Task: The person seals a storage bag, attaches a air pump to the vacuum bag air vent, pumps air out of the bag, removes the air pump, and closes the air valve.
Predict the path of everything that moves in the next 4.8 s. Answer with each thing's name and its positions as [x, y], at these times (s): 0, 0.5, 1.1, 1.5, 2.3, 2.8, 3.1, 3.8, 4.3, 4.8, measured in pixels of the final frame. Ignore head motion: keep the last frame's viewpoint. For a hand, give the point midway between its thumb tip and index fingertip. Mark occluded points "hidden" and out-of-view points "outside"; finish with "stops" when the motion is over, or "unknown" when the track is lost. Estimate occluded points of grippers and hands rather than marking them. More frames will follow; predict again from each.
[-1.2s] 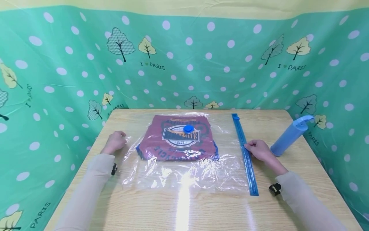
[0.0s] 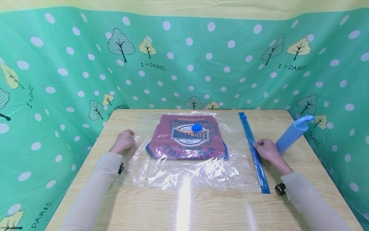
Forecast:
right hand: [255, 146] [255, 146] [244, 137] [212, 131] [193, 128] stops

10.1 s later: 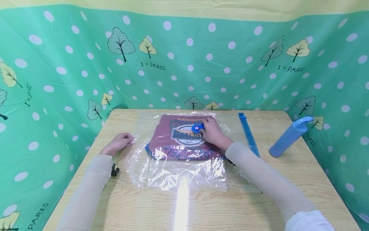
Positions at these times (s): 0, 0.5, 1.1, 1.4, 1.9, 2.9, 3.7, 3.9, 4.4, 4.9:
small round blue valve cap: [202, 126] [207, 127] [212, 129] [216, 131] [223, 134] [239, 141] [251, 147] [253, 149] [262, 155] [271, 159]
right hand: [199, 126] [203, 126] [208, 129] [212, 131] [219, 133] [236, 141] [248, 147] [250, 148] [259, 154] [268, 159]

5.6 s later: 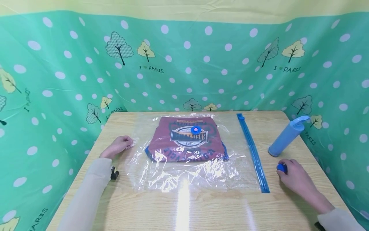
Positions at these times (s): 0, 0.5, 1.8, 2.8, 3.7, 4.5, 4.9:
blue hand air pump: [287, 137] [287, 137] [287, 137] [283, 133] [268, 124] [253, 121] [244, 119]
right hand: [280, 168] [284, 160] [290, 135] [285, 131] [268, 121] [252, 119] [243, 117]

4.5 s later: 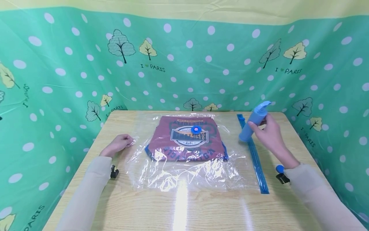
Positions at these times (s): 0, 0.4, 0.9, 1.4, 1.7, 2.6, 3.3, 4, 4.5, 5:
blue hand air pump: [254, 122] [245, 120] [233, 119] [224, 118] [219, 117] [198, 114] stops
right hand: [253, 120] [244, 117] [231, 116] [223, 115] [216, 114] [195, 111] [191, 110] [191, 109] [197, 99] [195, 100]

